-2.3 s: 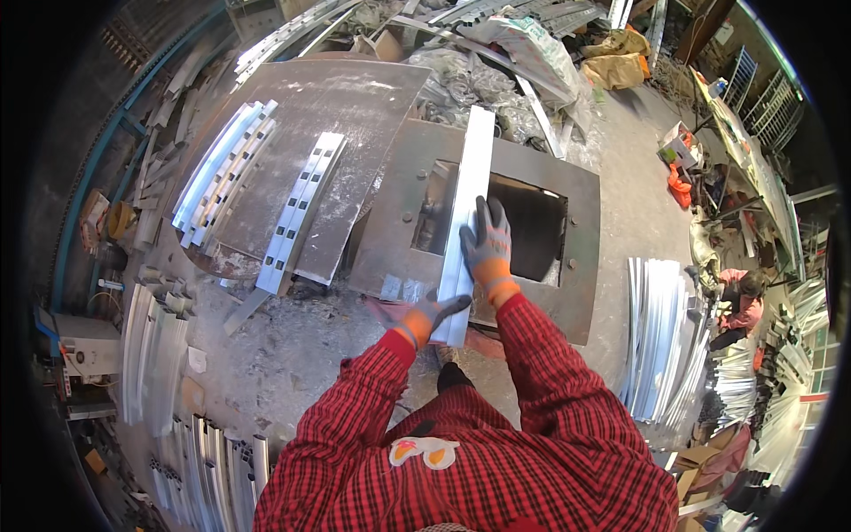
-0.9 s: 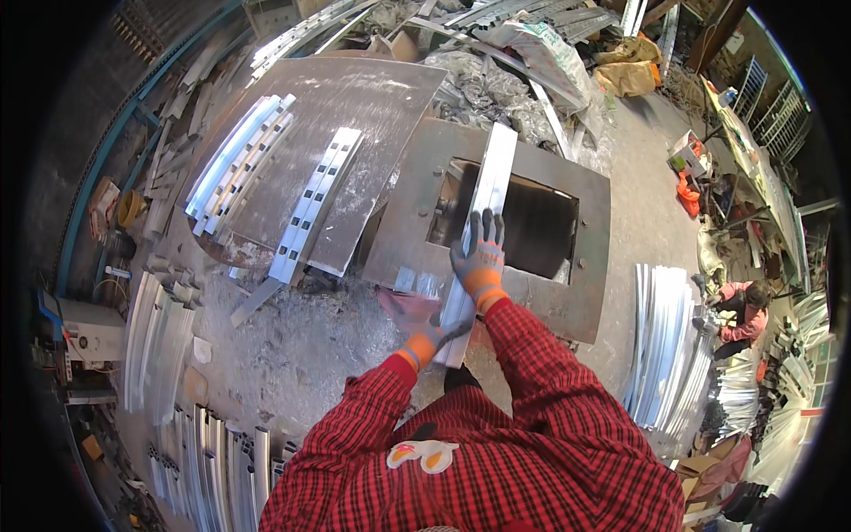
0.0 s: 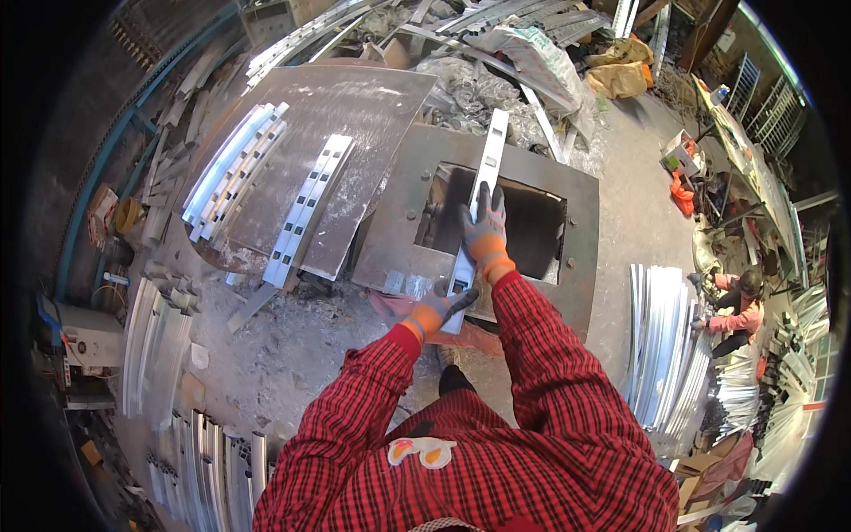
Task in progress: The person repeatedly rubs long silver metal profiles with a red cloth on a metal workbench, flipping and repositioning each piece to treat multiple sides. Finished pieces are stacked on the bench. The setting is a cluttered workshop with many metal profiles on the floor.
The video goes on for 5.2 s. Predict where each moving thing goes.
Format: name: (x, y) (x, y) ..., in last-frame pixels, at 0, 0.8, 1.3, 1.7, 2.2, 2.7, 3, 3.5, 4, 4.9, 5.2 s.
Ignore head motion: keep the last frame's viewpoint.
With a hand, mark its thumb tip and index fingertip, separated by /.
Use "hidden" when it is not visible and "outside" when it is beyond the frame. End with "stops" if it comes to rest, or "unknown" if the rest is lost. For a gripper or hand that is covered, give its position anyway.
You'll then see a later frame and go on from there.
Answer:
pair of silver profiles with square holes: (479, 219) (447, 295) (463, 303) (467, 294) (476, 248) (458, 292) (459, 300) (492, 224) (461, 296) (471, 285) (474, 240)
left hand: (467, 307)/(474, 291) (437, 402)/(428, 383) (425, 388)/(431, 385) (441, 373)/(439, 368) (464, 333)/(451, 323) (436, 390)/(426, 379) (434, 410)/(421, 398) (482, 289)/(465, 284) (439, 390)/(433, 379) (455, 387)/(436, 356) (467, 328)/(450, 303)
right hand: (464, 212)/(485, 181) (425, 332)/(459, 299) (453, 341)/(449, 335) (453, 337)/(462, 323) (474, 277)/(494, 263) (429, 299)/(452, 264) (426, 320)/(448, 286) (470, 198)/(487, 175) (433, 302)/(454, 271) (459, 329)/(469, 311) (460, 266)/(484, 235)

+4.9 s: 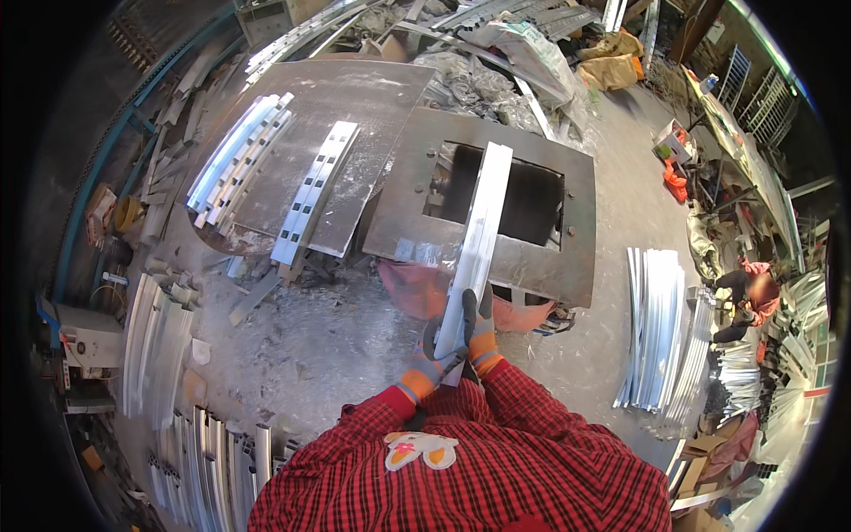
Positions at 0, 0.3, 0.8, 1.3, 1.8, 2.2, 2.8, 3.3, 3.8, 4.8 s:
pair of silver profiles with square holes: (476, 253) (478, 210) (471, 251) (454, 299) (418, 209) (463, 257) (472, 198) (467, 257) (474, 216) (471, 244)
left hand: (466, 353)/(445, 325) (474, 294)/(456, 274) (460, 349)/(444, 330) (434, 405)/(424, 373) (407, 360)/(403, 338) (351, 321)/(328, 285) (467, 267)/(449, 259) (458, 349)/(444, 333) (468, 296)/(456, 282) (457, 332)/(465, 340)
right hand: (467, 294)/(475, 280) (465, 234)/(487, 204) (444, 274)/(462, 241) (494, 261)/(460, 256) (421, 251)/(411, 211) (446, 293)/(417, 280) (482, 210)/(457, 186) (438, 264)/(444, 233) (456, 209)/(460, 177) (464, 253)/(477, 223)

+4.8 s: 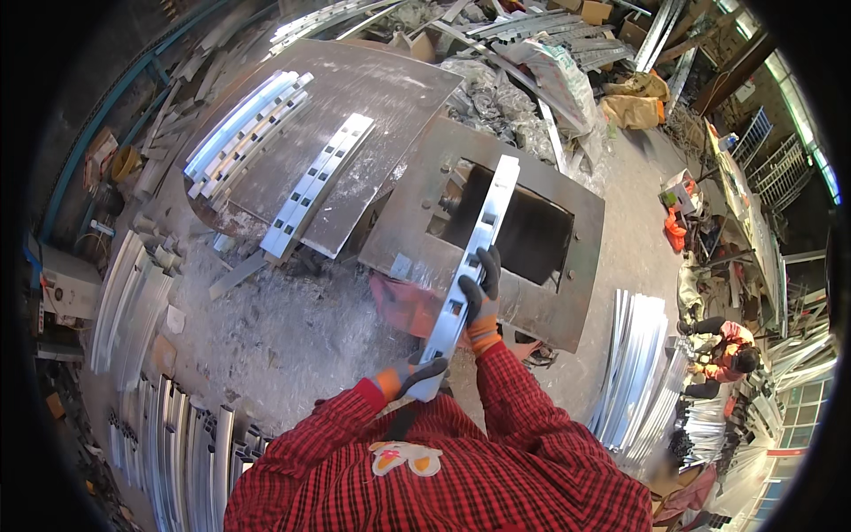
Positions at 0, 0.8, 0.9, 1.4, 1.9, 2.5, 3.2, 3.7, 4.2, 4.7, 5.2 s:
pair of silver profiles with square holes: (471, 273) (465, 288) (467, 296) (485, 240) (474, 267) (491, 235) (461, 287) (498, 221) (470, 275) (462, 310) (464, 296)
left hand: (442, 359)/(447, 366) (432, 400)/(424, 383) (437, 407)/(422, 386) (472, 312)/(462, 311) (453, 359)/(441, 341) (477, 304)/(460, 294) (430, 382)/(431, 369) (488, 275)/(486, 271) (446, 365)/(444, 352) (417, 384)/(421, 375) (445, 377)/(443, 359)
right hand: (462, 282)/(481, 253) (431, 327)/(466, 300) (435, 335)/(471, 308) (486, 245)/(511, 223) (446, 279)/(469, 246) (471, 226)/(491, 201) (438, 310)/(463, 280) (479, 208)/(511, 186) (436, 302)/(458, 295) (447, 333)/(483, 303) (464, 317)/(481, 296)

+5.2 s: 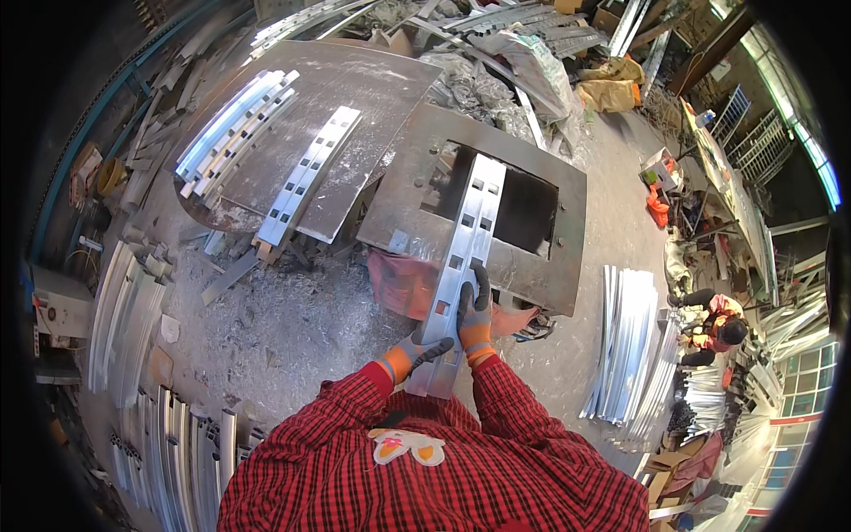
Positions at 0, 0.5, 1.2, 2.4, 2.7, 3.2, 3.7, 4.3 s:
pair of silver profiles with square holes: (464, 266) (474, 232) (473, 230) (381, 243) (327, 229) (319, 166) (328, 164) (333, 176)
left hand: (452, 344)/(447, 331) (459, 301)/(451, 294) (459, 309)/(442, 293) (372, 363)/(360, 337) (327, 310)/(321, 297) (309, 249)/(277, 216) (308, 235)/(277, 207) (307, 215)/(304, 225)
right hand: (466, 286)/(480, 265) (466, 203)/(481, 178) (459, 201)/(471, 175) (390, 276)/(392, 258) (323, 241)/(325, 239) (307, 172)/(311, 179) (335, 213)/(342, 215) (326, 203)/(317, 223)

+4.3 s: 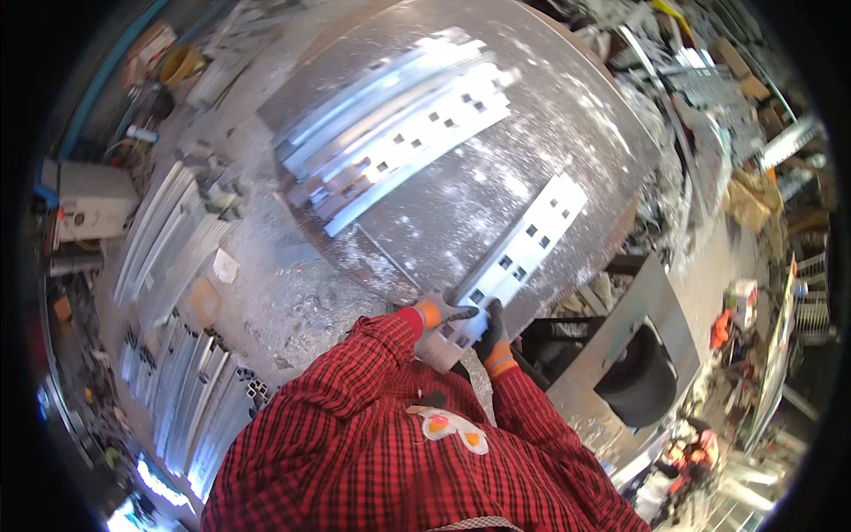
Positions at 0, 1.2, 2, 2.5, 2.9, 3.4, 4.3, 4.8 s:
pair of silver profiles with square holes: (515, 259) (346, 449) outside (359, 531) (359, 519) (363, 501) stops
pair of silver profiles with square holes: (505, 262) (354, 443) outside outside (378, 527) (379, 509) stops
left hand: (475, 313)/(453, 289) (369, 427)/(378, 403) outside/(381, 521) (391, 522)/(405, 511) (386, 505)/(405, 504) (393, 480)/(397, 487) (411, 489)/(417, 486) (375, 508)/(378, 501)
right hand: (499, 301)/(473, 303) (357, 401)/(364, 411) (372, 526)/(381, 520) (375, 509)/(364, 501) (377, 504)/(356, 497) (390, 483)/(377, 474) (379, 479)/(372, 471) (362, 479)/(355, 468)

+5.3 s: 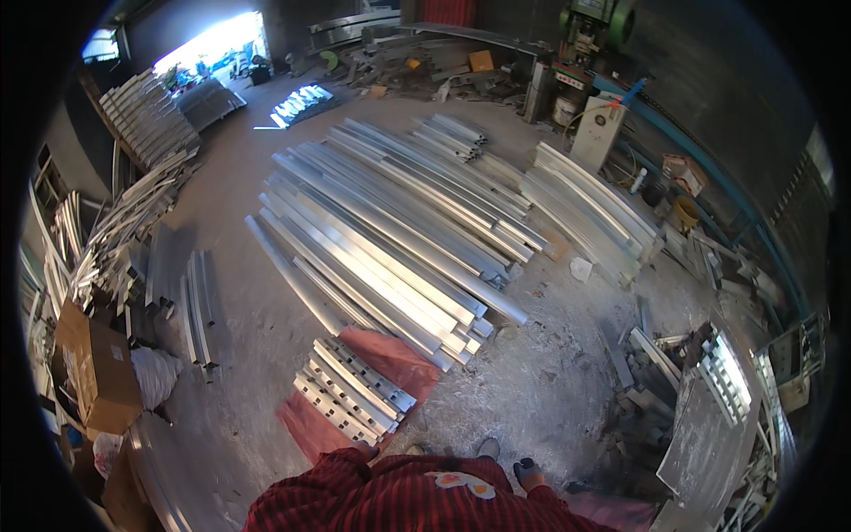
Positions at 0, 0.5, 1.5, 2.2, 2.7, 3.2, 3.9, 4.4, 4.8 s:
silver perforated metal profiles: hidden hidden (711, 397) (709, 401) (716, 400) (703, 410) (698, 413) (708, 376) (713, 386)
left hand: (381, 445)/(371, 445) (494, 390)/(481, 389) (615, 355)/(607, 351) (615, 359)/(600, 357) (632, 372)/(620, 377) (635, 371)/(622, 372) (633, 368)/(619, 368) (709, 370)/(699, 381) (712, 385)/(704, 395)
right hand: (513, 464)/(520, 462) (544, 485)/(546, 487) (629, 435)/(627, 440) (695, 383)/(708, 372) (688, 387)/(692, 377) (669, 389)/(677, 375) (663, 402)/(671, 385) (708, 370)/(720, 349) (725, 385)/(721, 379)

